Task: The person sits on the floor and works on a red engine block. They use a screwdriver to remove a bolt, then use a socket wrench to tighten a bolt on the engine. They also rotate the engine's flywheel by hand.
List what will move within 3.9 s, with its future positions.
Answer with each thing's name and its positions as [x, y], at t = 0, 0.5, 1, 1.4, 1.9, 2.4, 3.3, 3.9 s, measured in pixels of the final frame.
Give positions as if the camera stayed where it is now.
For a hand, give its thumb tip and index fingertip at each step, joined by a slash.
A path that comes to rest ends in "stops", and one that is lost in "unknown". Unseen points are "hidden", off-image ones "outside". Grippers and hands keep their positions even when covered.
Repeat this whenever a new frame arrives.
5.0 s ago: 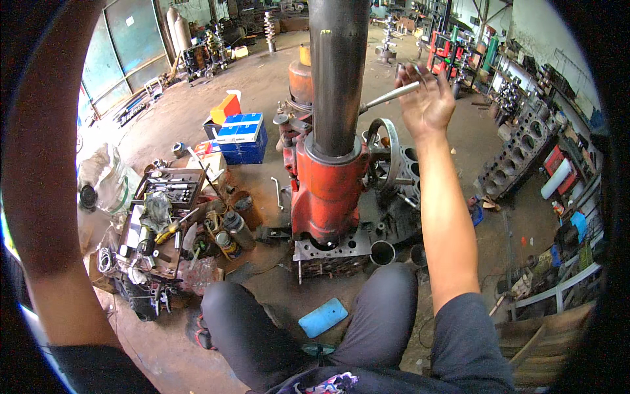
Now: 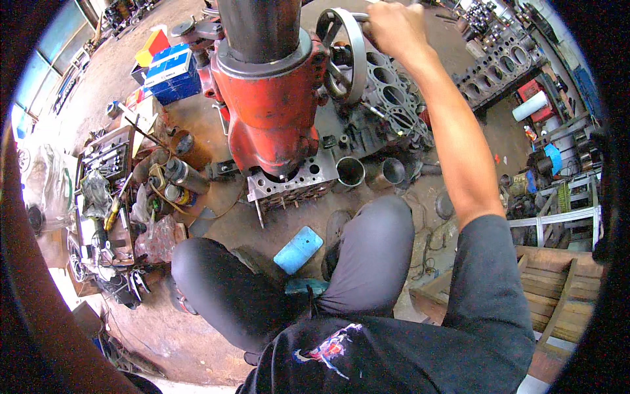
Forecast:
silver machine lever: [366, 18] outside outside outside outside outside outside outside
metal spoked handwheel: [341, 57] [342, 58] [337, 58] [323, 62] [322, 62] [315, 64] [337, 34] hidden
flat wooden stick: hidden hidden hidden hidden hidden hidden [478, 62] [423, 5]
right hand: [367, 23]/[373, 22] [383, 85]/[386, 66] outside [384, 61]/[366, 66] [372, 59]/[354, 57] [326, 68]/[313, 70] [341, 55]/[325, 53] [350, 44]/[330, 46]

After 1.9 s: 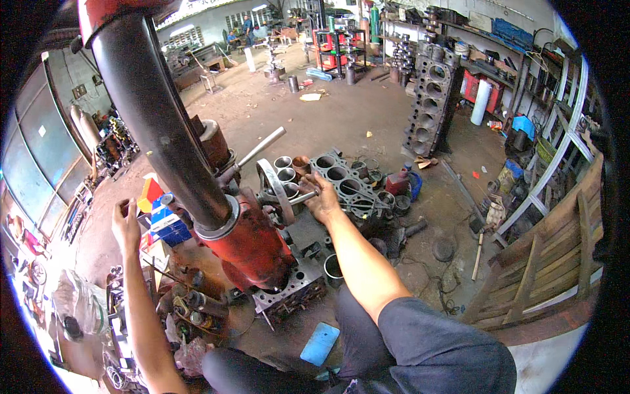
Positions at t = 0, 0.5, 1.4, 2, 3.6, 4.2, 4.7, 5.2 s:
metal spoked handwheel: [276, 192] [273, 193] [274, 168] hidden [278, 197] [283, 194] stops
blue plastic sheet: [320, 344] [320, 344] [320, 344] hidden [306, 315] [274, 300] stops
flat wooden stick: hidden hidden [300, 186] [316, 115] hidden [300, 292] stops
left hand: [131, 201]/[129, 201] [162, 188]/[170, 186] [284, 198]/[263, 190] [329, 111]/[298, 112] [311, 320]/[305, 320] [287, 310]/[285, 304] stops
right hand: [309, 173]/[298, 176] [282, 194]/[274, 198] [285, 182]/[274, 184] [286, 172]/[275, 178] [278, 169]/[268, 186] [281, 165]/[272, 181] stops

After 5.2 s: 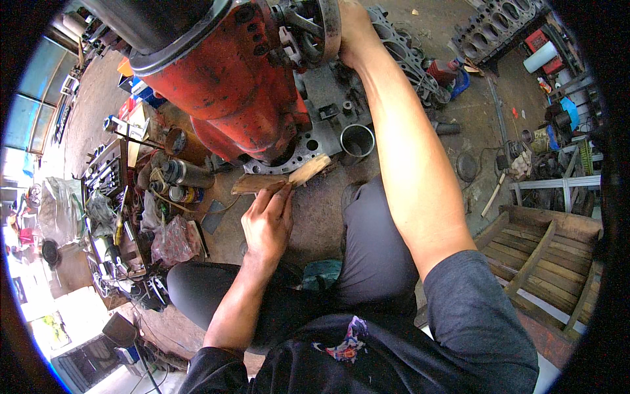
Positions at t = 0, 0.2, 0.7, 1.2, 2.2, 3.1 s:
metal spoked handwheel: [319, 28] [318, 27] [318, 26] [330, 18] [320, 4] [320, 4]
blue plastic sheet: [273, 181] [272, 181] [279, 171] [237, 175] [227, 196] [218, 199]
flat wooden stick: [309, 169] [309, 169] [302, 149] [293, 151] [112, 227] [119, 214]
left hand: [289, 196]/[287, 187] [290, 195]/[287, 186] [282, 172]/[281, 161] [280, 169]/[274, 173] [132, 226]/[122, 222] [126, 226]/[117, 227]
right hand: outside/[298, 7] outside/[297, 5] outside/[298, 4] [335, 16]/[324, 20] [278, 157]/[299, 135] [273, 155]/[296, 137]

